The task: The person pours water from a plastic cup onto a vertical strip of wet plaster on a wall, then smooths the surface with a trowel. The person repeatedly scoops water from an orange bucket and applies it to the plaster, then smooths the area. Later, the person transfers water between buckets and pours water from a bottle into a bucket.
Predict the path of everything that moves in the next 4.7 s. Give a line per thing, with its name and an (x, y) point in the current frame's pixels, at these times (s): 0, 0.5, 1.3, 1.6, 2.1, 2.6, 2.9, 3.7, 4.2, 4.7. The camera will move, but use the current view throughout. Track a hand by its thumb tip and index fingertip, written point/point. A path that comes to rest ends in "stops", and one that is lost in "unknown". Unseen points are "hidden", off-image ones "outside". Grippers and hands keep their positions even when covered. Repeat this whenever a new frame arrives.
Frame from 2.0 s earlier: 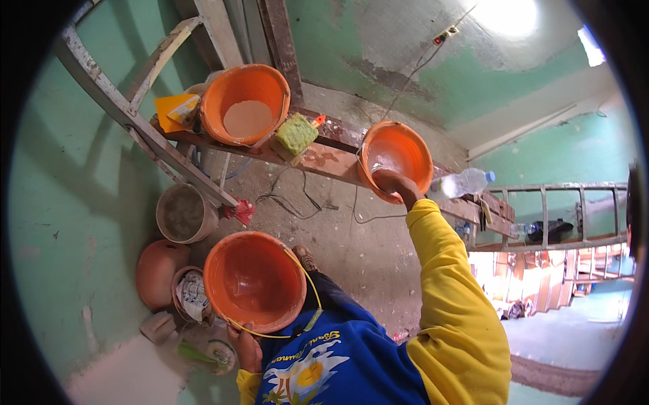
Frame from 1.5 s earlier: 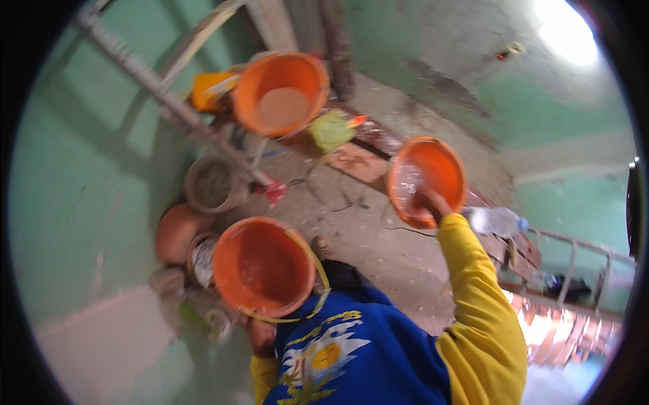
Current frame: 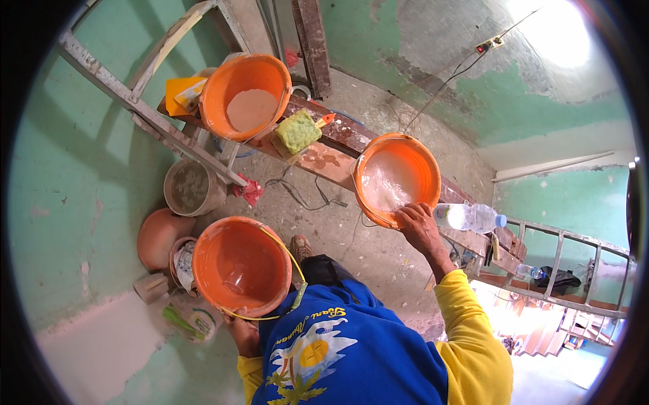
orange bucket with yellow handle: (242, 267) (234, 270) (232, 270) (231, 269) (230, 273) (227, 269) (224, 268) (197, 296) (181, 314) (179, 317)
small orange bucket: (396, 180) (396, 181) (396, 181) (398, 182) (400, 181) (398, 181) (398, 180) (294, 207) (216, 204) (213, 198)
left hand: (242, 309)/(233, 303) (235, 315)/(224, 304) (234, 312)/(227, 308) (235, 312)/(227, 309) (236, 313)/(229, 311) (232, 311)/(222, 305) (230, 312)/(225, 306) (210, 329)/(202, 326) (192, 342)/(187, 340) (190, 342)/(185, 341)
right hand: (400, 225)/(398, 214) (378, 184)/(382, 168) (364, 165)/(359, 156) (361, 150)/(358, 149) (392, 174)/(393, 174) (424, 191)/(428, 180) (416, 208)/(405, 212) (313, 237)/(309, 228) (224, 214)/(227, 210) (213, 197)/(215, 196)

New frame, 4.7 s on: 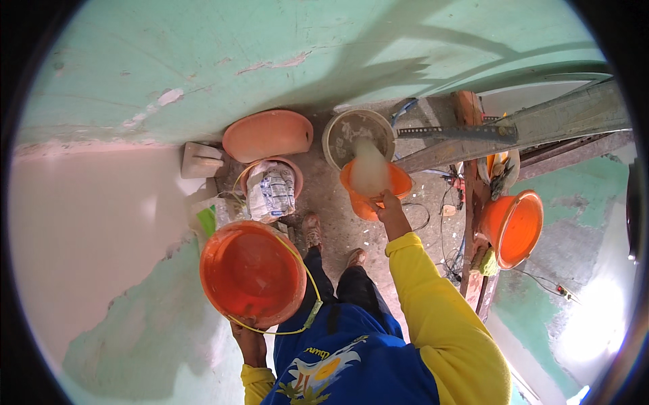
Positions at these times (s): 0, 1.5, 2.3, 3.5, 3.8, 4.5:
orange bucket with yellow handle: (253, 274) (256, 267) (258, 276) (276, 255) (298, 256) (334, 244)
small orange bucket: (375, 186) (378, 174) (370, 168) (379, 200) (398, 230) (373, 224)
left hand: (253, 316)/(240, 304) (252, 310)/(240, 298) (257, 317)/(247, 306) (261, 298)/(253, 287) (272, 296)/(266, 285) (317, 264)/(314, 255)
right hand: (381, 190)/(378, 187) (389, 196)/(395, 190) (371, 155)/(391, 153) (397, 226)/(406, 224) (404, 257)/(409, 257) (374, 240)/(377, 242)

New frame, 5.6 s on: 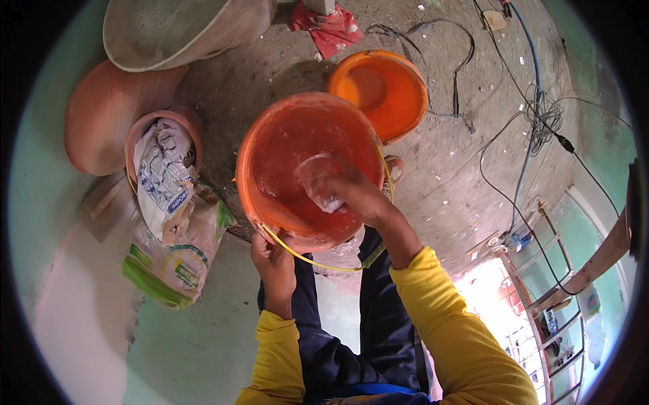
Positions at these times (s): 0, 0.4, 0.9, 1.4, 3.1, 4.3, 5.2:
orange bucket with yellow handle: (310, 171) (314, 154) (331, 137) (339, 133) (341, 143) (341, 145) (333, 124)
clear plastic cup: (320, 180) (368, 164) (363, 151) (357, 148) (381, 89) stops
left hand: (289, 232)/(280, 227) (292, 214)/(282, 205) (325, 193)/(314, 190) (351, 198)/(347, 182) (312, 212)/(300, 203) (303, 225)/(294, 214) (354, 186)/(340, 178)
right hand: (326, 179)/(326, 162) (364, 173)/(380, 144) (367, 154)/(371, 136) (364, 150)/(365, 135) (321, 180)/(310, 169) (294, 168)/(290, 160) (349, 159)/(354, 142)

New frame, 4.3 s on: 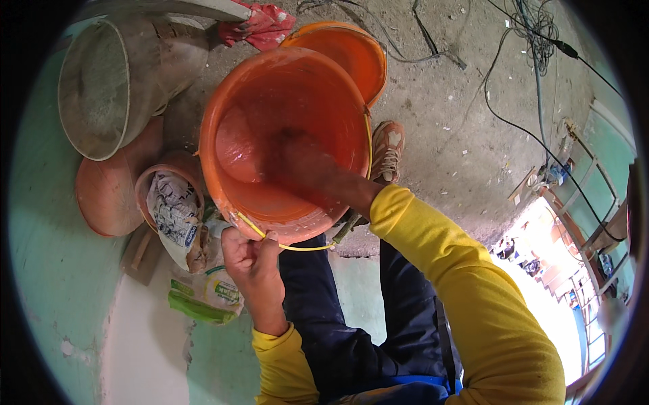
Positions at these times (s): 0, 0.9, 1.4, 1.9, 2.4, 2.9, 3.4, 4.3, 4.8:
orange bucket with yellow handle: (285, 145) (277, 125) (274, 118) (250, 143) (232, 164) (218, 172) (263, 149) (343, 99) (348, 107)
small orange bucket: (340, 61) (340, 61) (340, 61) (340, 61) (340, 61) (328, 74) (440, 114) (470, 161) (470, 161)
left hand: (272, 235)/(259, 227) (296, 187)/(277, 185) (401, 133)/(389, 131) (236, 226)/(220, 227) (231, 246)/(216, 241) (222, 253)/(206, 242) (249, 222)/(235, 214) (303, 155)/(294, 149) (310, 159)/(303, 154)
right hand: (274, 174)/(271, 167) (324, 146)/(327, 126) (312, 148)/(290, 144) (310, 153)/(323, 126) (326, 136)/(337, 126) (350, 99)/(354, 91) (433, 148)/(436, 132) (455, 174)/(445, 165) (465, 180)/(456, 183)

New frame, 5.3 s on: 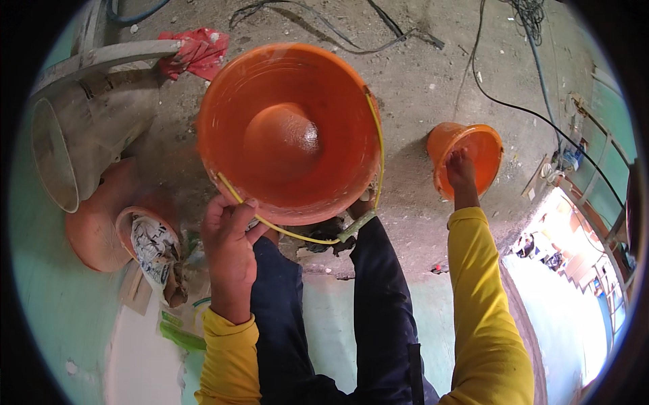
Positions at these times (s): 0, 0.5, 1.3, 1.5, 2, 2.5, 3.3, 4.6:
orange bucket with yellow handle: (289, 134) (285, 130) (299, 137) (300, 160) (295, 187) (263, 189) (322, 209) (465, 182)
left hand: (248, 203)/(241, 196) (253, 203)/(242, 197) (244, 207)/(238, 197) (234, 223)/(228, 213) (231, 248)/(221, 237) (209, 272)/(199, 254) (261, 278)/(253, 266) (470, 246)/(475, 237)
right hand: (462, 147)/(459, 147) (465, 160)/(463, 160) (254, 161)/(226, 128) (233, 148)/(190, 119) (336, 103)/(340, 82) (329, 106)/(341, 78) (463, 147)/(463, 142) (447, 203)/(464, 192)

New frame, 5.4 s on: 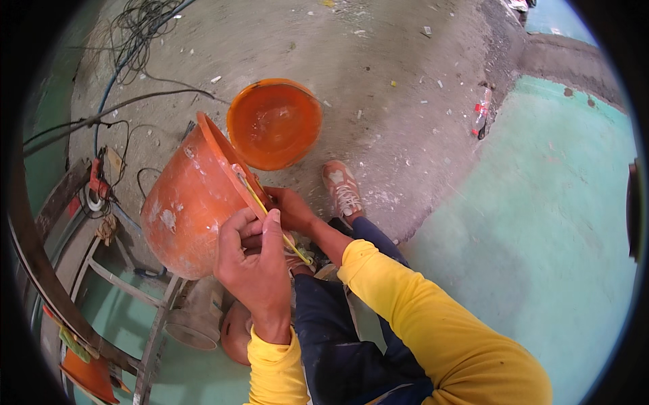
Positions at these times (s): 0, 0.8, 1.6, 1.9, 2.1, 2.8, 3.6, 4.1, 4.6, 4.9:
orange bucket with yellow handle: (203, 197) (221, 286) (99, 332) hidden hidden hidden hidden hidden hidden hidden
left hand: (273, 216)/(259, 211) (226, 332)/(224, 332) outside (86, 394)/(77, 375) unknown
right hand: (260, 199)/(260, 197) (427, 135)/(415, 114) (507, 253)/(508, 247) (519, 219)/(517, 213) unknown

